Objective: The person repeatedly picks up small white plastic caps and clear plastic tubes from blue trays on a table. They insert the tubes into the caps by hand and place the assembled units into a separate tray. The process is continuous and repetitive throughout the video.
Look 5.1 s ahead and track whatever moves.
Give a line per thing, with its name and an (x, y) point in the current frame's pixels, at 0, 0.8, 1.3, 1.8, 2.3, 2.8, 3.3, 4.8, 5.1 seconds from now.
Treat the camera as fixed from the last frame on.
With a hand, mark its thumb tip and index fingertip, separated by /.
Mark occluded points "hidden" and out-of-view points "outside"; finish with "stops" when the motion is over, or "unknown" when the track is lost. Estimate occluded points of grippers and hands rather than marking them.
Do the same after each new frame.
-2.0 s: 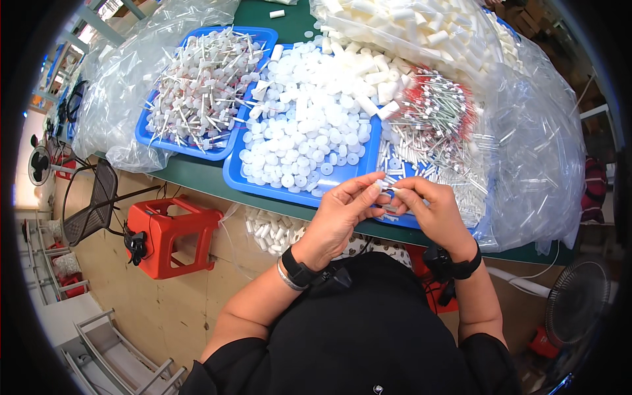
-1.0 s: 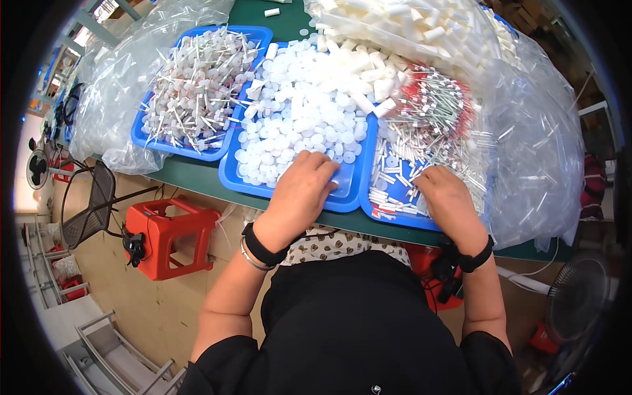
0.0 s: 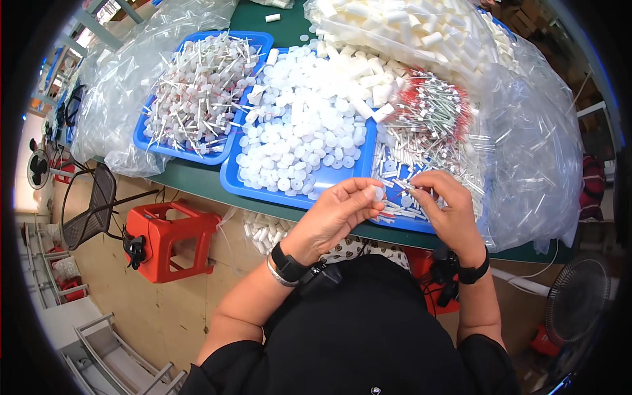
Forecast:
round white plastic cap: (377, 194) (383, 193) (385, 193) (385, 191) (388, 191) (368, 182) (358, 176) (363, 177) (381, 188)
metal pin with red tip: (417, 189) (421, 186) (404, 201) (402, 200) (397, 198) (383, 195) (373, 186) (378, 185) (390, 193)
small white tube: hidden hidden hidden hidden hidden hidden (414, 182) (392, 191) (397, 196)
left hand: (369, 188)/(378, 188) (371, 184)/(392, 188) (377, 191)/(388, 187) (378, 191)/(388, 187) (379, 191)/(392, 187) (357, 178)/(367, 176) (349, 173)/(359, 169) (356, 175)/(366, 170) (376, 189)/(385, 180)
right hand: (417, 193)/(418, 184) (414, 190)/(413, 182) (400, 206)/(402, 197) (398, 202)/(400, 196) (399, 200)/(397, 196) (419, 193)/(417, 190) (419, 185)/(421, 181) (400, 196)/(402, 190) (397, 192)/(392, 190)

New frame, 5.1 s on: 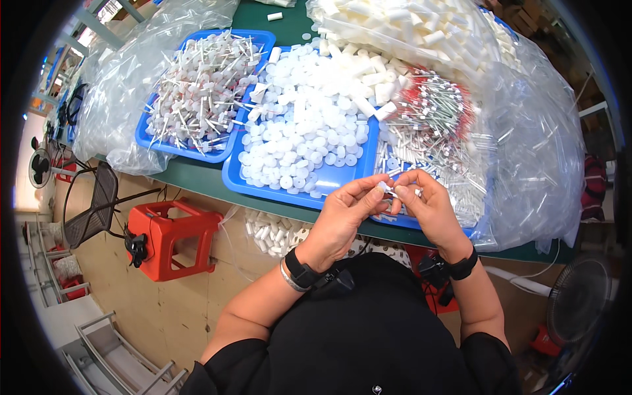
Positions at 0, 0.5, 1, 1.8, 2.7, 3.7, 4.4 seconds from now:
round white plastic cap: hidden hidden hidden (371, 182) (390, 196) (377, 185) (368, 178)
metal pin with red tip: (418, 192) (431, 174) (429, 173) (412, 201) (398, 199) (392, 197) (383, 185)
left hand: (378, 187)/(388, 178) (243, 84)/(252, 79) (345, 174)/(352, 159) (363, 178)/(374, 178) (381, 195)/(393, 194) (367, 181)/(380, 185) (357, 174)/(369, 173)
right hand: (400, 190)/(395, 189) (425, 178)/(418, 163) (427, 182)/(425, 166) (407, 203)/(414, 201) (402, 203)/(400, 212) (409, 185)/(413, 185) (410, 198)/(412, 192)

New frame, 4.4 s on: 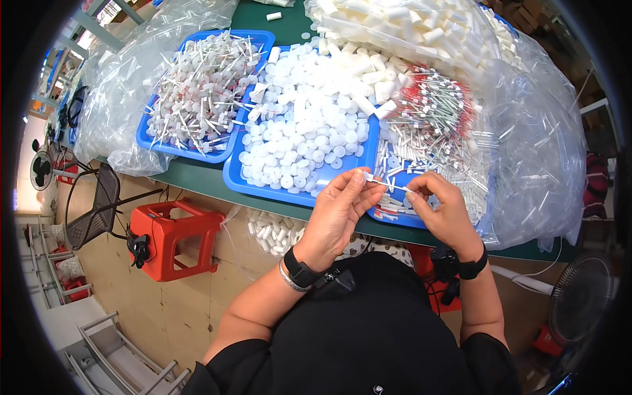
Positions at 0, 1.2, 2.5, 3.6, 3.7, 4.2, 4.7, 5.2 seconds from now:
round white plastic cap: hidden hidden hidden (374, 188) (375, 189) (379, 185) (387, 188) (390, 193)
metal pin with red tip: hidden hidden hidden (428, 186) (429, 186) (432, 193) (423, 201) (426, 207)
left hand: (357, 173)/(369, 172) (273, 116)/(291, 111) (324, 192)/(323, 190) (362, 174)/(376, 179) (364, 175)/(378, 180) (369, 171)/(385, 177) (378, 175)/(394, 180) (385, 181)/(397, 184)
right hand: (411, 196)/(413, 191) (417, 187)/(412, 178) (421, 191)/(423, 179) (425, 191)/(431, 188) (425, 193)/(431, 190) (427, 197)/(434, 197) (421, 207)/(427, 205) (423, 209)/(427, 207)

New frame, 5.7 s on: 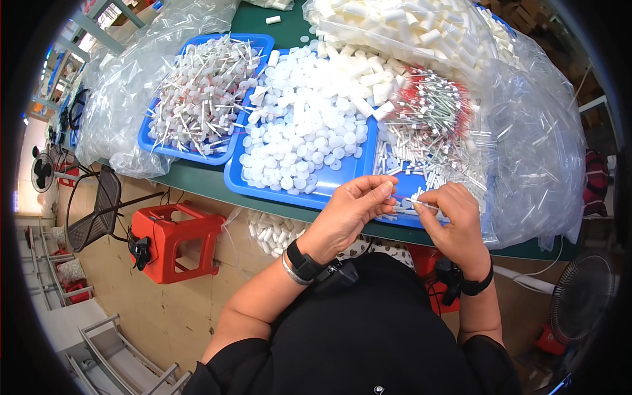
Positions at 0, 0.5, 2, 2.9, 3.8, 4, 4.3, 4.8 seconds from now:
round white plastic cap: (391, 191) (399, 195) (373, 175) (391, 193) hidden hidden hidden hidden
metal pin with red tip: (422, 202) (414, 201) (387, 182) hidden hidden hidden hidden hidden
left hand: (385, 183)/(394, 182) (390, 189)/(400, 187) (362, 169)/(373, 169) (385, 186)/(390, 184) (226, 100)/(231, 80) (214, 84)/(215, 65) (215, 83)/(211, 64) (253, 96)/(260, 85)
right hand: (421, 206)/(426, 205) (413, 206)/(418, 205) (409, 197)/(410, 190) (392, 204)/(392, 180) (435, 190)/(434, 177) (438, 189)/(437, 179) (436, 191)/(435, 181) (441, 194)/(441, 185)

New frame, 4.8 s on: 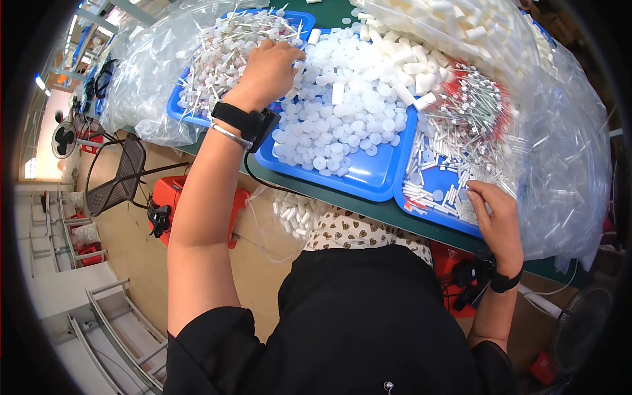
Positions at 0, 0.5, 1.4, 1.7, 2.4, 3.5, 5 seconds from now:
left hand: (292, 71)/(300, 61) (297, 94)/(298, 81) (266, 33)/(246, 29) (283, 41)/(276, 25) (303, 46)/(299, 37) (313, 24)/(315, 21) (284, 34)/(279, 25)
right hand: (473, 195)/(474, 186) (475, 198)/(475, 191) (475, 199)/(475, 190) (475, 199)/(474, 190) (474, 200)/(474, 192) (473, 200)/(473, 190) (478, 212)/(479, 204)

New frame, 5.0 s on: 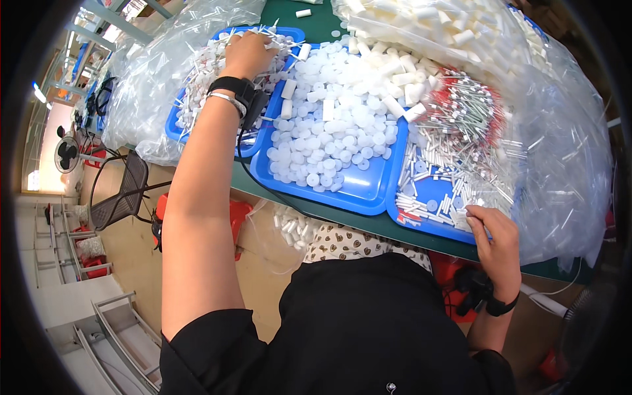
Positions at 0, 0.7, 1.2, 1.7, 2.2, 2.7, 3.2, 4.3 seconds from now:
round white plastic cap: hidden hidden hidden hidden (410, 174) (424, 193) (422, 195) (425, 200)
left hand: (275, 50)/(269, 42) (364, 173)/(371, 161) (362, 162)/(369, 154) (375, 161)/(377, 152) (403, 175)/(414, 175) (414, 186)/(430, 183) (415, 190)/(427, 184) (417, 194)/(428, 189)
right hand: (473, 220)/(473, 212) (475, 199)/(477, 202) (474, 203)/(473, 204) (469, 194)/(462, 188) (471, 199)/(468, 194) (441, 207)/(439, 200) (442, 206)/(443, 202) (440, 210)/(440, 206)

